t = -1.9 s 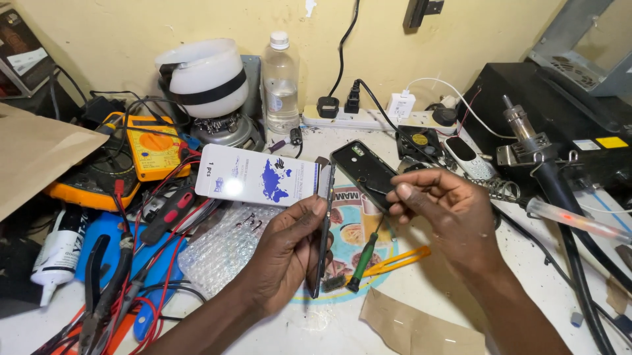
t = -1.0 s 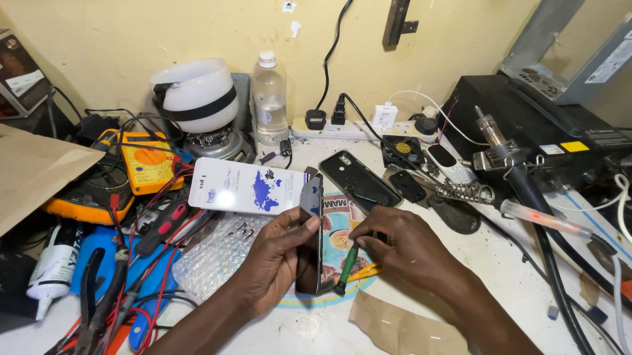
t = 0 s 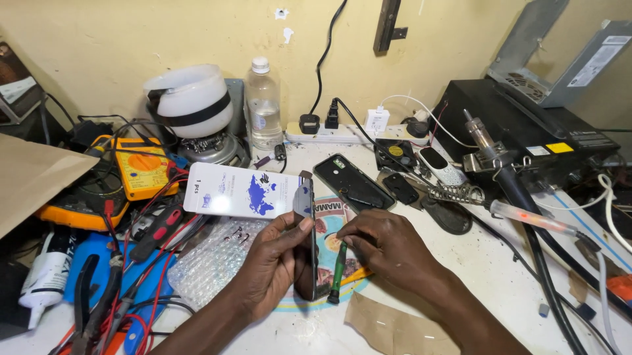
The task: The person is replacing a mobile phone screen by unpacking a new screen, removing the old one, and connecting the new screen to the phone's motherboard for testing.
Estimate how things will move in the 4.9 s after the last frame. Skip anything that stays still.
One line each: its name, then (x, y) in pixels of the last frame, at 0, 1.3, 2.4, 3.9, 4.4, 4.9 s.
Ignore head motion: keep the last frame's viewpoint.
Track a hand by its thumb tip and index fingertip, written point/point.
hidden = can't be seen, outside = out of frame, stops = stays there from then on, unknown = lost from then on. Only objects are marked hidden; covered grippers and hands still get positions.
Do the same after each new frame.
black Tecno smartphone: (305, 237) (300, 255) (299, 253) (300, 240) stops
small spool of solder wire: hidden (262, 186) (263, 183) (355, 249) (355, 255) (355, 256)
left hand: (311, 223)/(310, 215) (303, 226)/(304, 221) (300, 224)/(301, 215) (308, 235)/(310, 208) (312, 237)/(310, 207) (314, 238)/(309, 207)
right hand: (345, 235)/(337, 236) (322, 205)/(305, 186) (281, 191)/(283, 193) (349, 222)/(343, 211) (332, 233)/(329, 219) (335, 227)/(323, 207)

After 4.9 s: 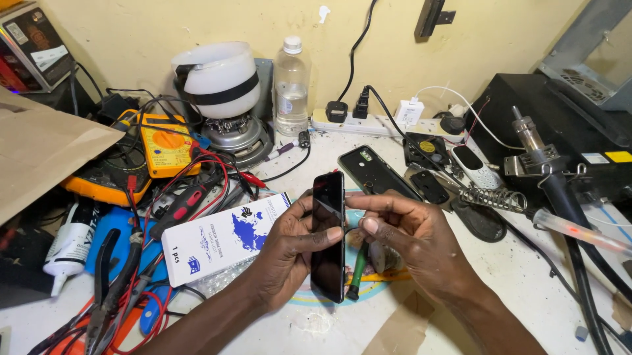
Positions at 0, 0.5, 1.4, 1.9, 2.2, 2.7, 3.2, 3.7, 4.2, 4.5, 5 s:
black Tecno smartphone: (328, 237) (327, 237) (312, 243) (306, 234) (313, 238) (320, 249) (315, 243) stops
left hand: (341, 233)/(336, 199) (338, 230)/(337, 199) (311, 202)/(343, 235) (302, 193)/(342, 213) (309, 202)/(347, 202) (323, 218)/(328, 215) (320, 210)/(334, 213) (326, 206)/(343, 208) (332, 209)/(337, 214) (333, 208)/(329, 216) (334, 208)/(332, 210)
right hand: (364, 224)/(351, 201) (363, 219)/(353, 209) (354, 230)/(336, 205) (345, 235)/(337, 212) (350, 232)/(347, 211) (354, 228)/(356, 224) (350, 234)/(352, 232) (346, 237)/(348, 242) stops

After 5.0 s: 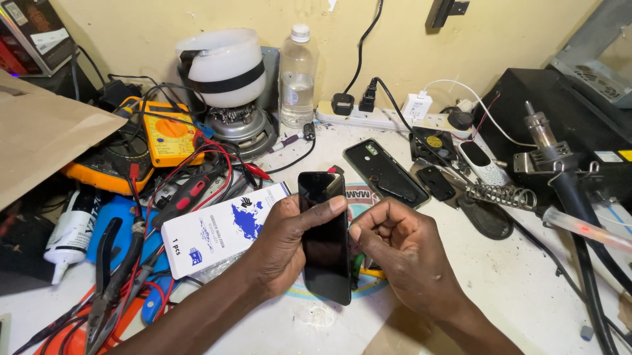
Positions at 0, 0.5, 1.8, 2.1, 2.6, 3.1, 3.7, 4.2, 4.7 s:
black Tecno smartphone: (325, 237) (326, 231) (347, 206) (346, 206) (346, 206) (348, 203) (345, 198) (355, 195) (335, 198)
small spool of solder wire: hidden hidden hidden hidden (383, 245) (397, 237) hidden hidden (401, 239)
left hand: (341, 200)/(339, 202) (349, 198)/(348, 194) (377, 183)/(359, 182) (377, 183)/(359, 181) (376, 182)/(364, 180) (352, 154)/(356, 166) (302, 137)/(339, 146) (350, 192)/(350, 162) (336, 214)/(326, 174)
right hand: (355, 231)/(356, 236) (358, 228)/(360, 232) (374, 210)/(379, 216) (375, 210)/(379, 214) (374, 209)/(379, 214) (403, 185)/(401, 183) (382, 202)/(370, 213) (389, 191)/(379, 214) (396, 252)/(381, 220)

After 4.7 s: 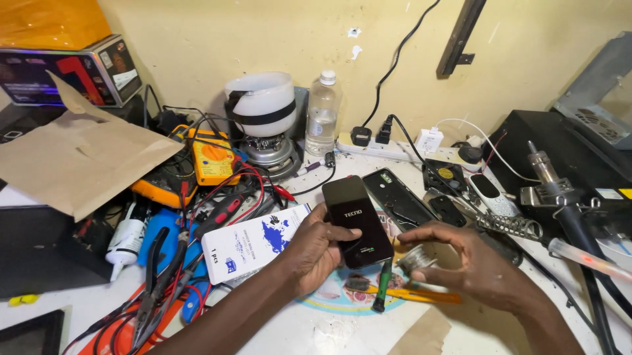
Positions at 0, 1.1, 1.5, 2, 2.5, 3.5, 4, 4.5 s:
black Tecno smartphone: (357, 222) (352, 199) (358, 201) (375, 209) (383, 210) stops
small spool of solder wire: (416, 262) hidden hidden (347, 187) stops
left hand: (358, 236)/(349, 200) (330, 187)/(366, 193) (343, 198)/(367, 198) (358, 213)/(376, 204) (366, 212)/(383, 200) (365, 213)/(382, 200) stops
right hand: (411, 274)/(397, 244) (354, 194)/(346, 186) (393, 201)/(383, 190) (398, 227)/(394, 216) (402, 227)/(401, 216) (405, 224)/(396, 216) stops

